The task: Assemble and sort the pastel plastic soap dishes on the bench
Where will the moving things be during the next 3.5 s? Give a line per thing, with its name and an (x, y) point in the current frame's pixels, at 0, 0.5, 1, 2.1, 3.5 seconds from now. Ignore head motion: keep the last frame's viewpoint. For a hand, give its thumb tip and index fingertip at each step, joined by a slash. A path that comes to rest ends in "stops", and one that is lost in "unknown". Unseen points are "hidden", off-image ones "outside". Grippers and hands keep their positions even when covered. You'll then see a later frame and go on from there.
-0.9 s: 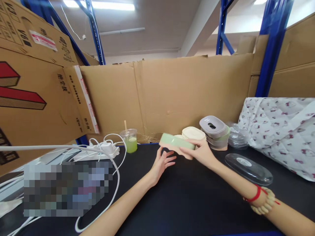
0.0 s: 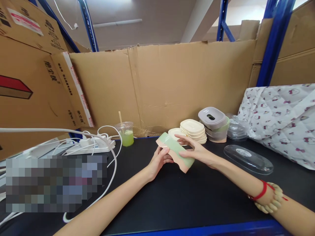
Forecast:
green slotted soap dish: (176, 150) (186, 144) (197, 127) (162, 147) (159, 145)
pink slotted soap dish: (173, 156) (170, 152) (182, 156) (213, 154) (215, 154)
cream soap dish insert: (176, 133) (176, 133) (176, 133) (176, 133) (171, 140)
left hand: (170, 147)/(171, 145) (167, 145)/(168, 145) (181, 161)/(171, 148) (155, 148)/(160, 145) (147, 140)/(156, 138)
right hand: (177, 154)/(173, 136) (179, 143)/(179, 128) (189, 131)/(205, 114) (189, 155)/(179, 147) (176, 158)/(172, 161)

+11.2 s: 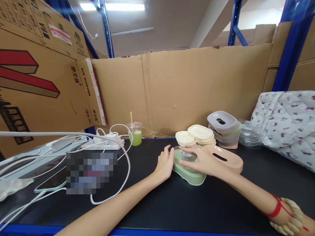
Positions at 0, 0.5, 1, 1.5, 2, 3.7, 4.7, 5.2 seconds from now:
green slotted soap dish: (188, 168) (188, 169) (187, 170) (185, 170) (183, 156) (160, 142) (157, 147) (155, 143)
clear plastic lid with sticker: (188, 159) (187, 161) (186, 162) (185, 162) (185, 152) (155, 137) (154, 142) (154, 138)
left hand: (171, 149)/(171, 147) (169, 151)/(172, 147) (169, 149)/(175, 151) (169, 150)/(174, 149) (176, 144)/(179, 146) (152, 137)/(146, 138) (154, 143)/(153, 136) (159, 146)/(159, 140)
right hand: (178, 162)/(177, 148) (179, 167)/(177, 150) (177, 170)/(175, 153) (177, 172)/(175, 154) (179, 164)/(180, 141) (154, 140)/(157, 142) (158, 146)/(159, 147) (216, 121)/(228, 113)

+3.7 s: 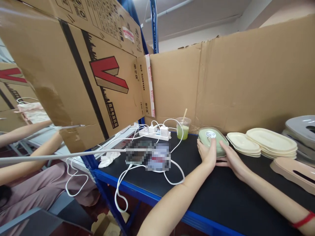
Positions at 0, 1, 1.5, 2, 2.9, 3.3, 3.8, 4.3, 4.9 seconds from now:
green slotted soap dish: (213, 142) (207, 146) (203, 141) (199, 141) stops
clear plastic lid with sticker: (213, 138) (207, 141) (205, 137) (201, 137) stops
lavender slotted soap dish: (304, 128) (304, 128) (312, 130) (299, 113) (220, 143) (213, 139) (223, 143) (226, 151) (228, 156)
cream soap dish insert: (271, 139) (271, 139) (271, 139) (271, 139) (268, 131) (237, 144) (230, 144) (235, 148) (239, 156)
left hand: (214, 138)/(201, 136) (215, 144)/(211, 136) (220, 148)/(216, 141) (253, 152)/(245, 147) (216, 140)/(219, 139) (209, 138)/(216, 137) (227, 137)/(225, 136) (245, 144)/(235, 138) (252, 143)/(239, 144)
right hand: (216, 141)/(213, 142) (217, 148)/(214, 147) outside (302, 127)/outside (261, 137)/(269, 131) (226, 154)/(237, 130) (241, 142)/(231, 141) (248, 144)/(241, 141) (247, 142)/(238, 135)

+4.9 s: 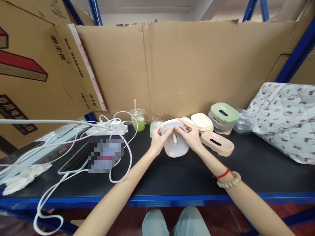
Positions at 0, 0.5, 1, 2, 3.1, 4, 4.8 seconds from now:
lavender slotted soap dish: (175, 138) (175, 136) (179, 139) (178, 135) (182, 142) (171, 128) (179, 135)
cream soap dish insert: (175, 138) (175, 136) (168, 136) (178, 135) (180, 141) (171, 127) hidden
clear plastic lid with sticker: (244, 119) (244, 119) (244, 119) (244, 119) (248, 119) (172, 124) (179, 135)
left hand: (175, 127)/(172, 128) (173, 125)/(171, 125) (161, 126)/(171, 127) (177, 131)/(175, 131) (175, 135)/(179, 136) (169, 124)/(165, 121) (179, 129)/(173, 125)
right hand: (174, 127)/(173, 121) (175, 126)/(175, 119) (180, 121)/(175, 121) (182, 119)/(178, 128) (240, 118)/(250, 118) (174, 137)/(183, 127) (180, 131)/(179, 126)

